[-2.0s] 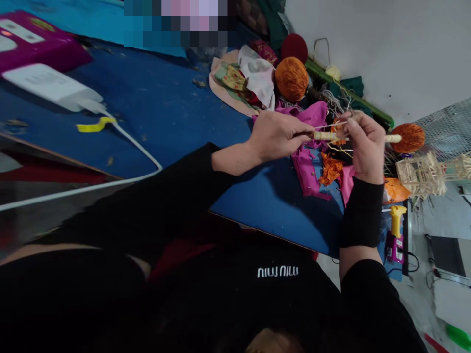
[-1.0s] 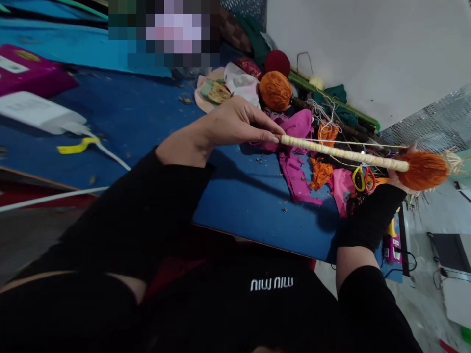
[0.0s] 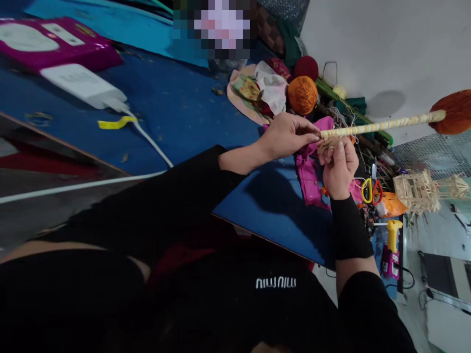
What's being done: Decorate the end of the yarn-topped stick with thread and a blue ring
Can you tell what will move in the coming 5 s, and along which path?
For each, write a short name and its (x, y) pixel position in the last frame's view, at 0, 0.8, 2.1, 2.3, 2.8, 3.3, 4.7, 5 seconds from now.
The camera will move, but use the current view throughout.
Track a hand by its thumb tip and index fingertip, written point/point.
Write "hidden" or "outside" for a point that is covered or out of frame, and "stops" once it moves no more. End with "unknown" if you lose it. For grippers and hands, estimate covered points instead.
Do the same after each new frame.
wrapped stick with orange yarn top: (390, 125) (379, 138) (364, 154) (366, 145) (360, 151) (388, 158) (383, 137) (376, 136)
cream thread: (327, 144) (337, 154) (338, 142) (352, 151) (395, 157) (351, 172) (324, 152) (332, 153)
left hand: (319, 139)/(321, 136) (316, 145)/(319, 143) (312, 148)/(318, 146) (311, 142)/(317, 137) (305, 133)/(303, 129) (309, 142)/(309, 134) (316, 144)/(318, 143) (314, 145)/(316, 143)
right hand: (336, 146)/(316, 147) (346, 140)/(336, 154) (349, 138)/(343, 150) (365, 155)/(363, 163) (427, 167)/(427, 172) (404, 168)/(405, 168) (332, 145)/(315, 155) (343, 139)/(326, 147)

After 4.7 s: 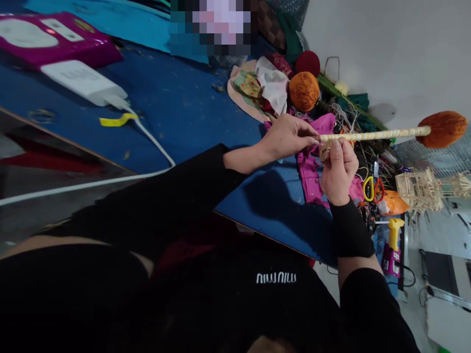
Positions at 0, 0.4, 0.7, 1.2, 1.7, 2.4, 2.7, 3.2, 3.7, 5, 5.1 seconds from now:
wrapped stick with orange yarn top: (386, 134) (379, 133) (376, 142) (374, 152) (371, 153) (370, 138) (365, 155) (396, 144) (395, 108) (380, 143) (379, 143)
cream thread: (326, 149) (334, 150) (331, 135) (329, 138) (328, 137) (384, 152) (379, 149) (338, 168) (328, 136) (332, 148) (332, 147)
left hand: (317, 141)/(320, 141) (315, 143)/(318, 140) (317, 145)/(318, 142) (313, 148)/(324, 138) (313, 147)/(319, 145) (308, 133)/(313, 127) (303, 137)/(305, 129) (315, 140)/(319, 132) (319, 130)/(321, 124) (318, 145)/(319, 145) (319, 146)/(319, 145)
right hand: (334, 142)/(317, 152) (345, 136)/(328, 144) (341, 133)/(326, 139) (337, 131)/(326, 139) (330, 134)/(321, 141) (418, 167)/(419, 172) (447, 163)/(442, 176) (403, 153)/(413, 154) (331, 140)/(321, 149) (344, 142)/(326, 151) (343, 141)/(326, 150)

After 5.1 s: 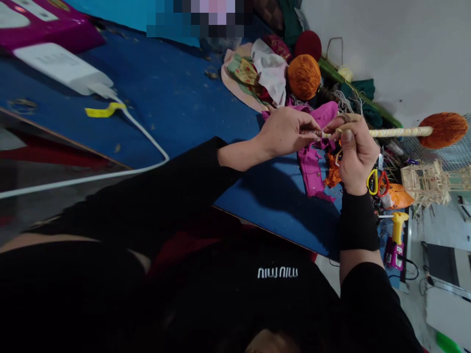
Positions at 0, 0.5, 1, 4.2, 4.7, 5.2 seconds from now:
wrapped stick with orange yarn top: (386, 132) (383, 147) (375, 146) outside (414, 64) (406, 70)
cream thread: (335, 137) (333, 130) hidden (319, 176) (292, 143) (331, 123)
left hand: (321, 137)/(320, 136) (318, 140)/(322, 129) (316, 138)/(320, 137) (306, 79)/(295, 74) (314, 116)/(312, 107) (315, 118)/(314, 111)
right hand: (347, 130)/(328, 140) (341, 120)/(329, 136) unknown

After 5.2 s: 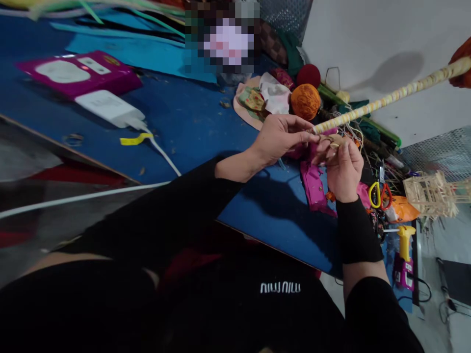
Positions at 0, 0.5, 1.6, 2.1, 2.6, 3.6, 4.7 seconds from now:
wrapped stick with orange yarn top: (394, 96) (390, 126) (376, 153) (373, 144) (378, 141) (398, 155) (395, 110)
cream thread: (330, 143) (323, 156) (327, 143) (352, 148) (405, 153) (377, 164) (330, 154)
left hand: (315, 138)/(314, 132) (318, 148)/(317, 145) (315, 157)/(321, 150) (313, 150)/(320, 144) (309, 143)/(313, 137) (307, 148)/(312, 143) (317, 141)/(319, 135)
right hand: (344, 145)/(325, 157) (328, 155)/(318, 170) (332, 137)/(322, 147) (381, 136)/(374, 148) (446, 161)/(446, 167) (413, 159)/(417, 165) (344, 152)/(328, 165)

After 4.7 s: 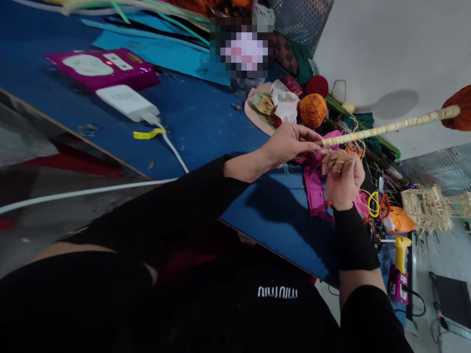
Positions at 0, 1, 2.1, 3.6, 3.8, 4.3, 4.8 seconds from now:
wrapped stick with orange yarn top: (397, 126) (385, 156) (376, 161) (396, 151) (406, 144) (404, 119) (396, 127)
cream thread: (335, 162) (339, 169) (336, 149) hidden (370, 175) (329, 165) (332, 156)
left hand: (322, 148)/(324, 143) (323, 161)/(323, 159) (317, 159)/(323, 157) (314, 152)/(317, 145) (316, 152)/(319, 145) (317, 144)/(318, 138) unknown
right hand: (349, 162)/(333, 173) (349, 152)/(335, 162) (352, 142)/(343, 155) unknown

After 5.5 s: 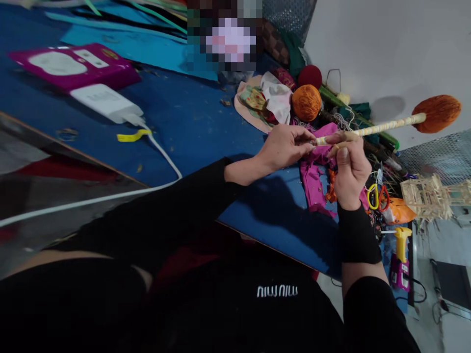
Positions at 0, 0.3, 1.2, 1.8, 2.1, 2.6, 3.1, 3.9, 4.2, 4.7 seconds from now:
wrapped stick with orange yarn top: (383, 127) (378, 140) (371, 149) (370, 128) (370, 157) (395, 158) (392, 116) (384, 129) (382, 132) (374, 143)
cream thread: (333, 148) (331, 148) (328, 140) (367, 148) (384, 152) (355, 161) (313, 145) (326, 157) (329, 151) (332, 139)
left hand: (312, 147)/(316, 143) (314, 151)/(316, 148) (315, 152)/(314, 152) (305, 132)/(306, 126) (307, 140)/(304, 136) (314, 153)/(310, 142) (310, 138)/(313, 131) (313, 147)/(316, 141) (314, 147)/(316, 144) (313, 151)/(316, 148)
right hand: (341, 149)/(324, 160) (338, 143)/(320, 151) (332, 136)/(319, 147) (401, 166)/(404, 169) (452, 167)/(448, 174) (404, 151)/(409, 160) (312, 147)/(311, 153) (342, 148)/(317, 153) (343, 147)/(322, 155) (344, 138)/(327, 144)

